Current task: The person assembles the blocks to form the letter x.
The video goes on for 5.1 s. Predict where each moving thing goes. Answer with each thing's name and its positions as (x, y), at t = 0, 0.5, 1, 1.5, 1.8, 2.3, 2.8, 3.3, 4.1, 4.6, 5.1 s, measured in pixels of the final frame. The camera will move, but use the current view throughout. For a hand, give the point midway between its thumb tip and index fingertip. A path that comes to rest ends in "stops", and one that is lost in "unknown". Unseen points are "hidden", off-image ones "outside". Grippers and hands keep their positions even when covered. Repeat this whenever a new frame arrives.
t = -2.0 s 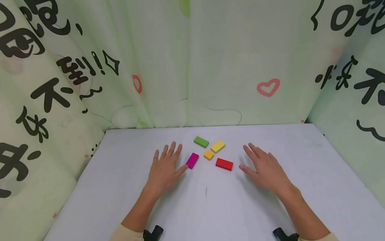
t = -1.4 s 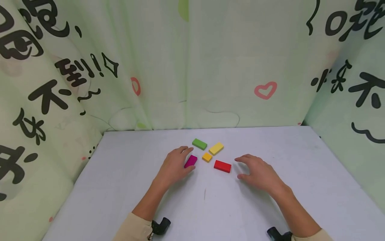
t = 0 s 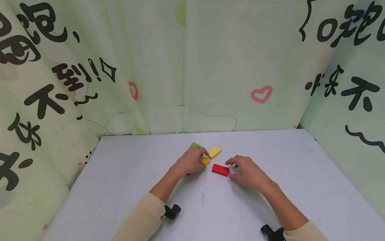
small orange-yellow square block: (205, 161) (205, 161) (206, 161) (205, 161) (204, 165) (203, 174) (204, 184) (207, 186) stops
left hand: (213, 160) (214, 162) (213, 162) (213, 162) (213, 165) (211, 175) (213, 186) (215, 187) (213, 187) (208, 195) (207, 199)
right hand: (232, 170) (231, 170) (230, 169) (227, 169) (226, 170) (225, 170) stops

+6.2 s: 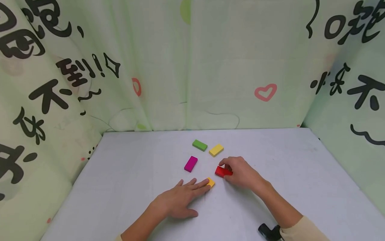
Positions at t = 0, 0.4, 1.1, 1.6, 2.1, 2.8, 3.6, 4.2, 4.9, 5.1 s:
red rectangular block: (224, 173) (225, 176) (225, 183) (223, 189) (223, 191) (222, 193) stops
right hand: (226, 171) (227, 175) (227, 181) (225, 187) (226, 190) (225, 192) (223, 194) (223, 193) (225, 185) (222, 187)

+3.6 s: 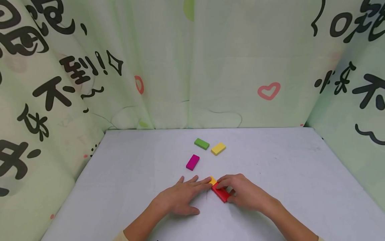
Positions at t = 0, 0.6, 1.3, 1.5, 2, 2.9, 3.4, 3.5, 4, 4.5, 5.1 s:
right hand: (225, 193) (225, 192) (227, 184) (224, 186) stops

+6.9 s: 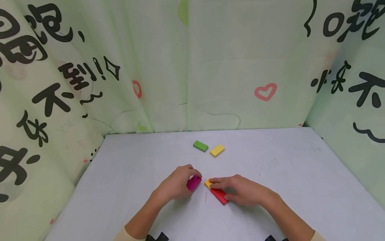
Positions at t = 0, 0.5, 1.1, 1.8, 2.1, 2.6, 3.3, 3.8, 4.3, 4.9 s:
magenta rectangular block: (194, 183) (195, 189) (198, 193) (200, 193) stops
left hand: (203, 185) (203, 190) (206, 195) (206, 192) (206, 191) (206, 192) (204, 190) (202, 188) (204, 184) (211, 191)
right hand: (222, 190) (221, 189) (222, 190) (222, 189) (221, 190) (222, 190) (222, 190) (222, 190) (225, 185) (229, 181)

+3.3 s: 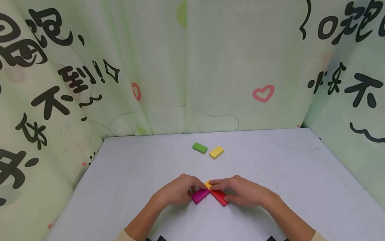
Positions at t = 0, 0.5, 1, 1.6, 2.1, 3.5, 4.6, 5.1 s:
right hand: (222, 192) (222, 191) (225, 187) (228, 182) (229, 181) (225, 156) (219, 152) (219, 153)

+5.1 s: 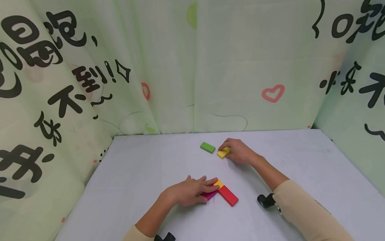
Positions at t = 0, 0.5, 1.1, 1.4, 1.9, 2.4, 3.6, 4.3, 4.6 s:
yellow rectangular block: (224, 153) (224, 153) (225, 153) (226, 154) (227, 154) (230, 156) (230, 165) (229, 173) (229, 176)
right hand: (227, 153) (227, 152) (228, 153) (229, 153) (230, 153) (233, 155) (233, 164) (231, 173) (230, 176)

